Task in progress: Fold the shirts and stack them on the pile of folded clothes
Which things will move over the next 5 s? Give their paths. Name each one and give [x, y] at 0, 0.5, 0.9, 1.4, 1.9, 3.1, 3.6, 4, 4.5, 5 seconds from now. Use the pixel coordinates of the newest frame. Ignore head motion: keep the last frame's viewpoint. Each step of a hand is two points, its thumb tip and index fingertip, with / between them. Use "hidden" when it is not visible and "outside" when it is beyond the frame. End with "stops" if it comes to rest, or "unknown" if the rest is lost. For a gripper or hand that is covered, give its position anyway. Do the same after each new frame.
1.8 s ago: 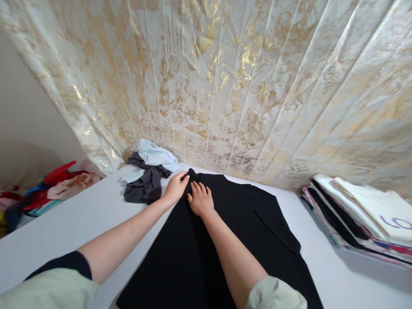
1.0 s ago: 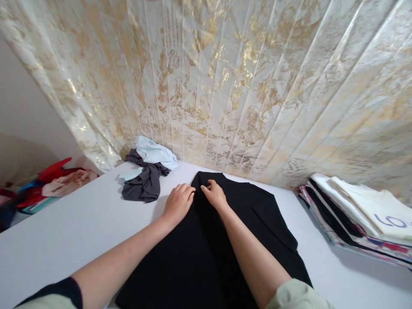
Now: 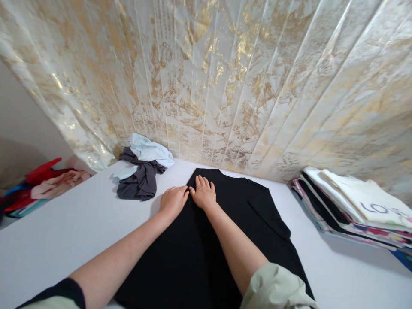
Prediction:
black T-shirt: [216, 220] [219, 225] [223, 227] [225, 225] [226, 224] [222, 220] stops
left hand: [187, 192]/[188, 190] [192, 194]/[192, 188] [215, 197]/[210, 185] [214, 197]/[209, 185] [212, 185]/[208, 182] [199, 175]/[201, 173] [197, 173]/[198, 173] [201, 172]/[199, 167] [209, 185]/[204, 176] [210, 184]/[205, 175]
right hand: [192, 187]/[197, 177] [244, 203]/[244, 192] [262, 214]/[260, 205] [262, 214]/[260, 205] [262, 213]/[260, 205] [264, 194]/[262, 188] [255, 196]/[259, 189] stops

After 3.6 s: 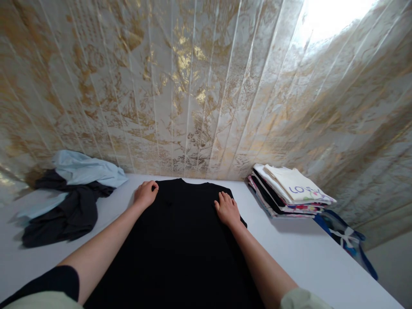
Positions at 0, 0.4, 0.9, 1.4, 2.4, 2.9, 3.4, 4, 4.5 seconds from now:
black T-shirt: [187, 233] [185, 234] [187, 232] [187, 233] [185, 230] [187, 240] [186, 243] [186, 246] [179, 249]
left hand: [155, 189]/[156, 189] [159, 188]/[157, 182] [169, 200]/[164, 191] [170, 199]/[164, 190] [170, 199]/[165, 190] [170, 199]/[171, 189] [191, 289]/[195, 260] outside/[140, 283] outside/[209, 297]
right hand: [216, 201]/[220, 193] [215, 201]/[219, 193] [214, 202]/[220, 193] [213, 201]/[219, 193] [189, 199]/[194, 189] [210, 259]/[207, 235] [200, 289]/[198, 254] [239, 306]/[234, 268] [243, 308]/[235, 272]

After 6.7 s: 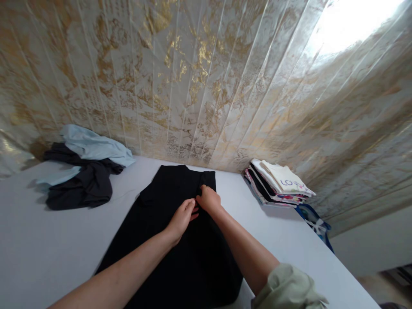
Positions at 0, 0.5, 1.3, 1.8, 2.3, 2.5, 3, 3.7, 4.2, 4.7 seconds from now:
left hand: [194, 201]/[198, 200] [194, 201]/[198, 201] [199, 201]/[202, 200] [208, 220]/[209, 219] [207, 246]/[204, 242] [206, 271]/[206, 263] [214, 235]/[214, 228] [157, 206]/[158, 199] [134, 214]/[128, 217] [137, 219]/[131, 217]
right hand: [200, 196]/[200, 191] [201, 200]/[201, 197] [229, 241]/[227, 238] [235, 281]/[223, 262] [232, 297]/[221, 263] [239, 300]/[224, 268] [236, 258]/[227, 252] [201, 210]/[207, 195] [186, 200]/[188, 190] [140, 192]/[149, 184]

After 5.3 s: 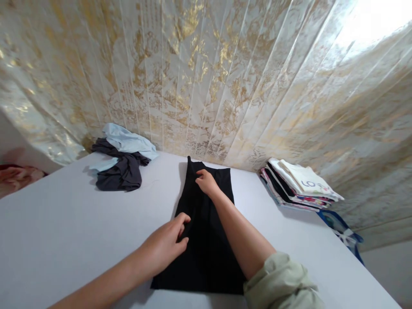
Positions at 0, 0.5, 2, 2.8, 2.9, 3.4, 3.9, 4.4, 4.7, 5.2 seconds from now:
black T-shirt: [205, 215] [211, 215] [210, 213] [206, 213] [207, 212] [205, 213] [206, 212] [210, 214] [211, 212] [214, 212]
left hand: [185, 238]/[190, 226] [204, 263]/[211, 237] [208, 202]/[208, 189] [208, 171]/[205, 171] [209, 170]/[206, 172] [206, 172]/[207, 168] [219, 176]/[220, 174] [207, 188]/[211, 188] [209, 192]/[210, 191] [208, 203]/[209, 202]
right hand: [198, 181]/[196, 174] [206, 189]/[207, 182] [213, 202]/[217, 190] [214, 201]/[217, 190] [214, 201]/[217, 190] [214, 201]/[217, 189] [217, 198]/[219, 189] [221, 198]/[222, 189] [215, 200]/[218, 189] [221, 233]/[216, 226]

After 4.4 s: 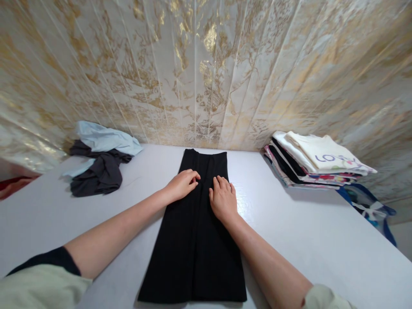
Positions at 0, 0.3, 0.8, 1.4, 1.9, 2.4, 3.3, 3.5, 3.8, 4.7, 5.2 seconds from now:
left hand: [195, 179]/[199, 178] [198, 183]/[200, 182] [193, 198]/[196, 196] [199, 221]/[205, 206] [200, 222]/[205, 206] [210, 253]/[208, 220] [213, 280]/[214, 252] [211, 261]/[210, 249] [198, 226]/[205, 209] [205, 238]/[209, 214] [194, 216]/[194, 196]
right hand: [212, 188]/[214, 178] [205, 192]/[209, 178] [207, 233]/[202, 225] [202, 284]/[199, 282] [200, 298]/[199, 299] [209, 204]/[204, 192] [215, 186]/[218, 174] [210, 210]/[209, 192] [214, 257]/[202, 237] [225, 210]/[225, 194] [216, 209]/[213, 193]

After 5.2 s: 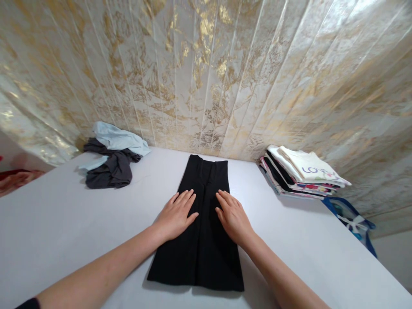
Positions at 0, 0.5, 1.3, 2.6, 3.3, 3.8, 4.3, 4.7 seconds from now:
black T-shirt: [203, 212] [203, 211] [203, 209] [204, 208] [206, 237] [204, 208] [205, 191] [205, 192]
left hand: [197, 213]/[197, 196] [186, 201]/[186, 189] [186, 205]/[186, 191] [173, 259]/[188, 261] [181, 239]/[198, 239] [191, 185]/[190, 180] [193, 166]/[189, 169] [190, 166]/[189, 168]
right hand: [217, 208]/[214, 194] [199, 212]/[198, 196] [198, 216]/[197, 198] [215, 260]/[211, 262] [245, 242]/[225, 232] [224, 188]/[224, 184] [225, 171]/[226, 173] [227, 173]/[227, 176]

